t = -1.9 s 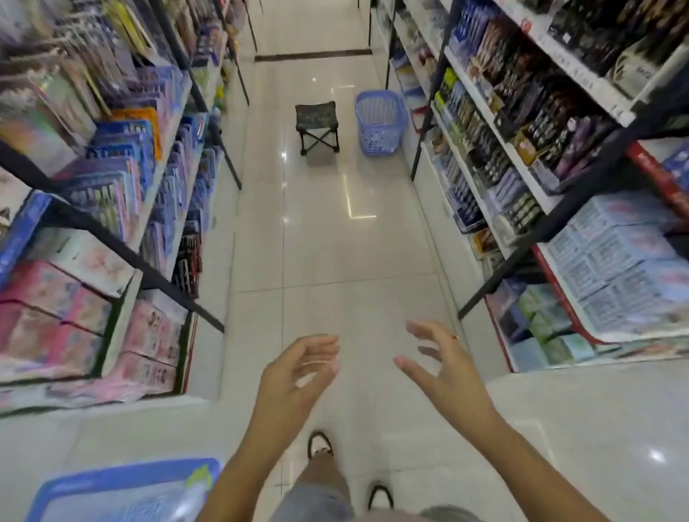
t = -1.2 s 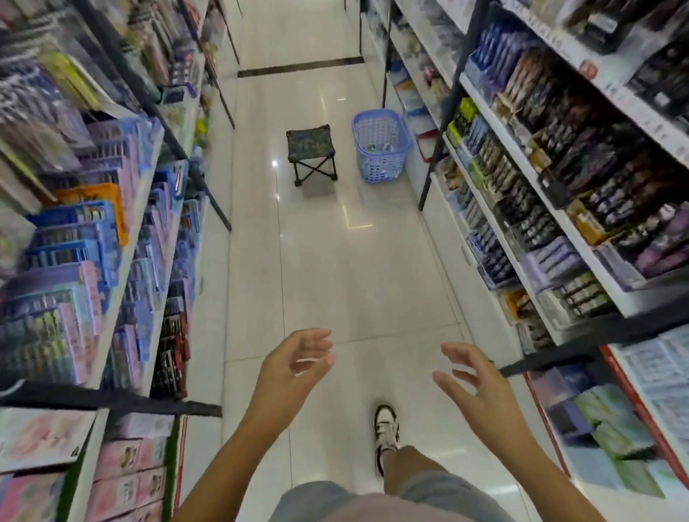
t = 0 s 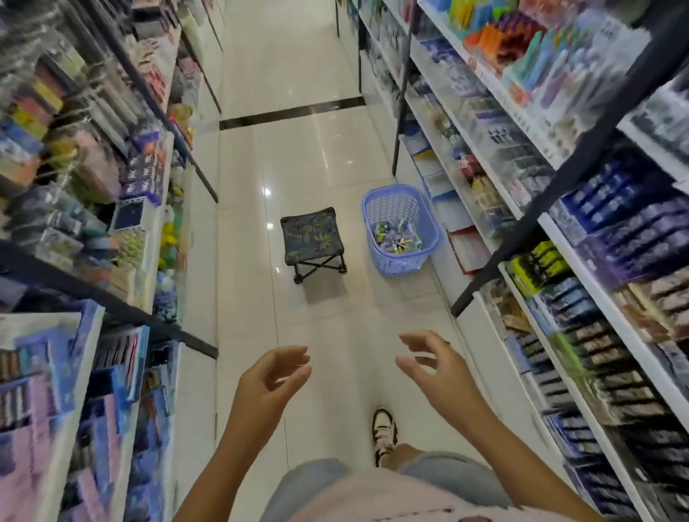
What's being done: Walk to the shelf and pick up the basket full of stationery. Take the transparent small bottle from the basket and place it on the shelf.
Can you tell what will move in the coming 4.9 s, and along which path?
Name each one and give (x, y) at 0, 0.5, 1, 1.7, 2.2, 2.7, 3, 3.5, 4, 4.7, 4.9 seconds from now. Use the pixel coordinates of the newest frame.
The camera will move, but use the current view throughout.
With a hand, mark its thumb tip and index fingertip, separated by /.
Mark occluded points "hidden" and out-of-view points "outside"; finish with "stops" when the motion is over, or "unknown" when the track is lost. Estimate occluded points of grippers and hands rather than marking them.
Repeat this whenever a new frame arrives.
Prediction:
left hand: (308, 369)/(307, 351) (285, 204)/(285, 194) (322, 124)/(326, 119) (400, 126)/(404, 125) (398, 196)/(400, 197) (404, 236)/(416, 233) (405, 238)/(416, 233) (402, 237)/(412, 235) (404, 237)/(414, 236) (376, 241)/(396, 242) (382, 235)/(397, 225)
right hand: (397, 357)/(397, 337) (347, 212)/(346, 196) (364, 161)/(369, 150) (407, 160)/(416, 164) (410, 221)/(424, 224) (407, 237)/(421, 238) (410, 235)/(420, 237) (408, 231)/(417, 240) (407, 233)/(415, 240) (385, 242)/(391, 252) (385, 242)/(395, 237)

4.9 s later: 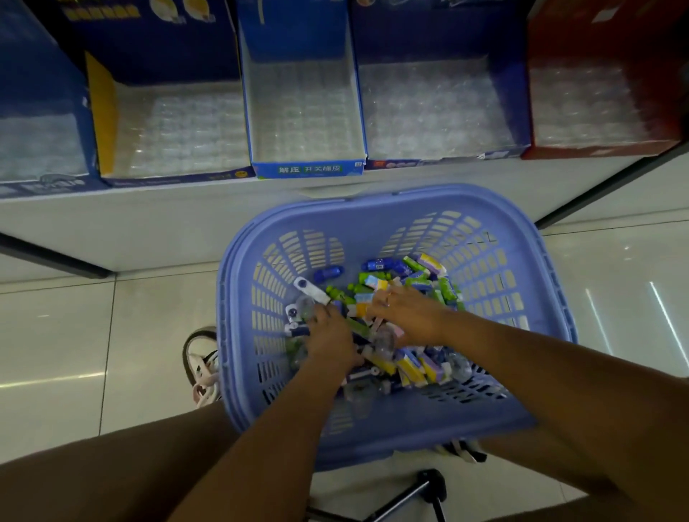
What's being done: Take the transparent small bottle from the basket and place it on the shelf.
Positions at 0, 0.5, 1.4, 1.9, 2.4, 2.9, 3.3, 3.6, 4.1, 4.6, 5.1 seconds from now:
left hand: (361, 352)/(327, 301) (323, 293)/(300, 291) (315, 264)/(316, 263) (317, 306)/(313, 306) (371, 390)/(358, 376) (373, 394)/(348, 381) (339, 299)/(326, 316) (304, 339)/(299, 334) (307, 279)/(297, 291) (342, 297)/(346, 273) (353, 282)/(346, 266)
right hand: (391, 347)/(369, 314) (350, 257)/(365, 273) (318, 298)/(318, 287) (374, 308)/(362, 308) (459, 369)/(429, 362) (460, 365)/(421, 345) (460, 342)/(441, 353) (461, 348)/(465, 350) (359, 263)/(355, 267) (361, 286)/(363, 268) (361, 314)/(360, 314)

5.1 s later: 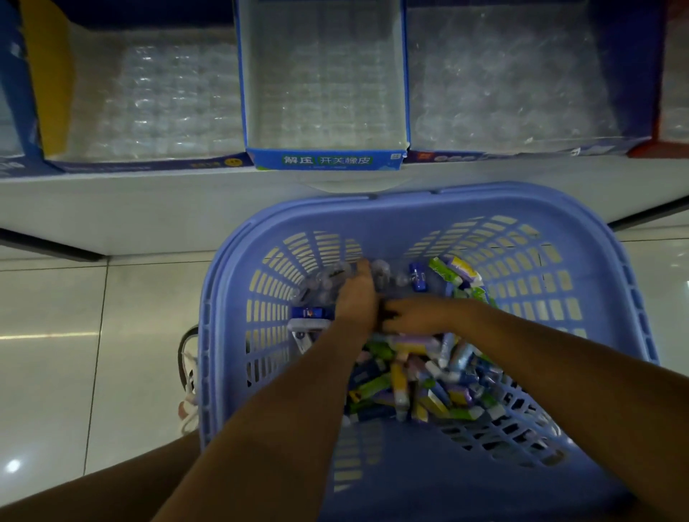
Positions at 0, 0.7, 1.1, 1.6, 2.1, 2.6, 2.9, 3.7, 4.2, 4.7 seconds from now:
left hand: (372, 286)/(365, 265) (337, 326)/(313, 314) (375, 320)/(351, 316) (375, 265)/(369, 284) (374, 284)/(378, 304) (400, 305)/(401, 334) (446, 340)/(436, 329) (426, 339)/(418, 316) (328, 303)/(320, 287) (304, 298)/(299, 276)
right hand: (380, 326)/(378, 323) (448, 383)/(427, 375) (436, 288)/(441, 258) (410, 278)/(422, 273) (414, 303)/(410, 286) (399, 294)/(393, 321) (441, 329)/(444, 345) (363, 283)/(356, 285) (373, 284)/(360, 270) (337, 288)/(323, 271)

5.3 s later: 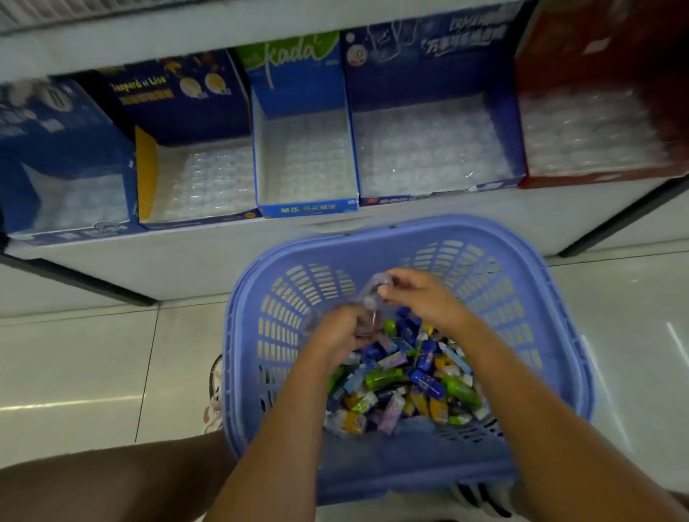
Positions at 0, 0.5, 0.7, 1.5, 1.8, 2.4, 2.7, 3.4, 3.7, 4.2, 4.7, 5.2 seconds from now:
small transparent bottle: (377, 287) (537, 223) (598, 150) (541, 94) (534, 88) stops
small transparent bottle: (367, 321) (482, 201) (529, 147) (546, 163) (548, 134) (576, 89) (607, 59) (565, 89) (565, 87) (561, 87) (568, 82) (568, 82)
left hand: (368, 320)/(376, 316) (512, 207)/(517, 199) (558, 145)/(553, 156) (566, 158)/(557, 166) (563, 125)/(564, 151) (559, 95)/(597, 106) (595, 181)/(597, 141) (564, 213)/(583, 138) (561, 211)/(581, 136) (578, 209)/(585, 138) (328, 333)/(312, 347) (324, 333)/(321, 326)
right hand: (379, 290)/(372, 283) (513, 244)/(501, 208) (580, 159)/(593, 124) (541, 94)/(529, 62) (583, 99)/(579, 23) (598, 112)/(607, 79) (608, 77)/(623, 56) (583, 85)/(582, 51) (585, 83)/(585, 52) (589, 86)/(569, 52) (404, 315)/(419, 311) (376, 322)/(338, 305)

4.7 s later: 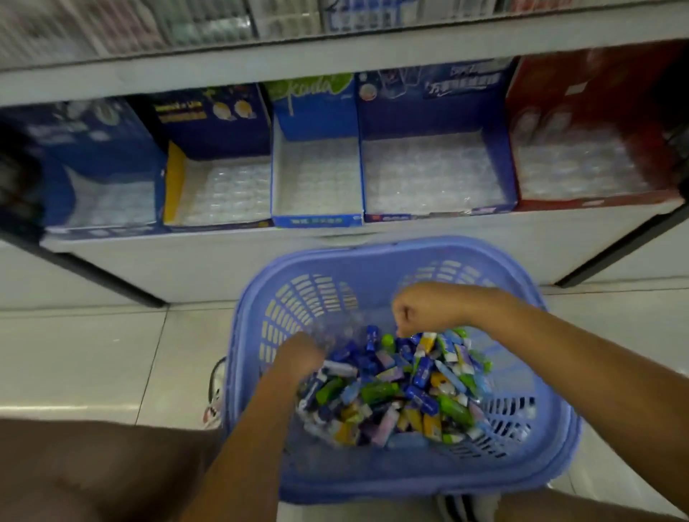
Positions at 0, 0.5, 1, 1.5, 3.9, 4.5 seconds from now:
small transparent bottle: hidden hidden hidden (417, 265) (586, 124) (585, 123)
small transparent bottle: hidden hidden hidden (393, 302) (564, 158) (595, 142)
left hand: (326, 343)/(310, 356) (322, 346)/(320, 338) (336, 345)/(329, 335) (393, 284)/(404, 298) (578, 147)/(559, 172) (625, 134)/(591, 161)
right hand: (399, 329)/(413, 326) (374, 338)/(338, 319) (362, 328)/(352, 318) (414, 282)/(414, 262) (604, 112)/(592, 113) (609, 156)/(581, 130)

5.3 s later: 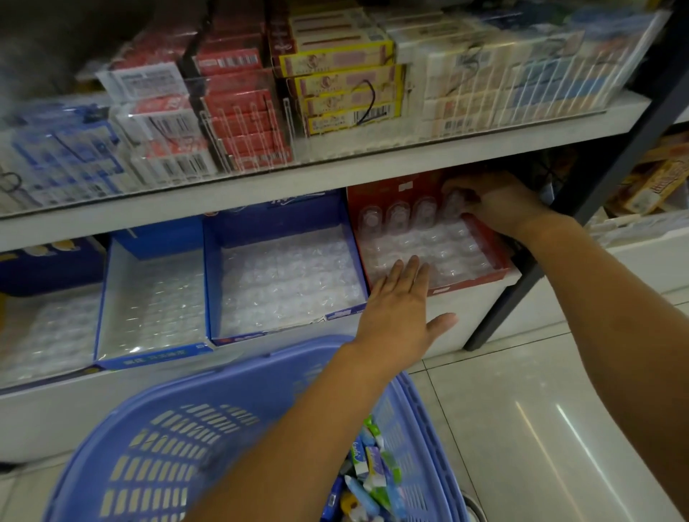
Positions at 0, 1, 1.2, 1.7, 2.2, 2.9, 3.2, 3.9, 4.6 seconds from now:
small transparent bottle: hidden hidden hidden hidden (225, 446) (398, 219) (395, 227) (376, 232) (376, 234)
small transparent bottle: hidden hidden hidden hidden hidden (300, 317) (314, 278) (340, 277) (404, 207)
left hand: (452, 310)/(425, 257) (213, 487)/(217, 491) outside (215, 505)/(207, 492) (206, 491)/(204, 490) (299, 306)/(326, 301) (314, 270)/(331, 269) (348, 289)/(349, 279) (405, 263)/(391, 239)
right hand: (458, 201)/(439, 187) (234, 450)/(242, 446) (216, 497)/(212, 471) (217, 466)/(206, 449) (208, 467)/(216, 439) (400, 214)/(392, 214) (393, 229)/(396, 215) (383, 228)/(362, 216) (411, 208)/(408, 189)

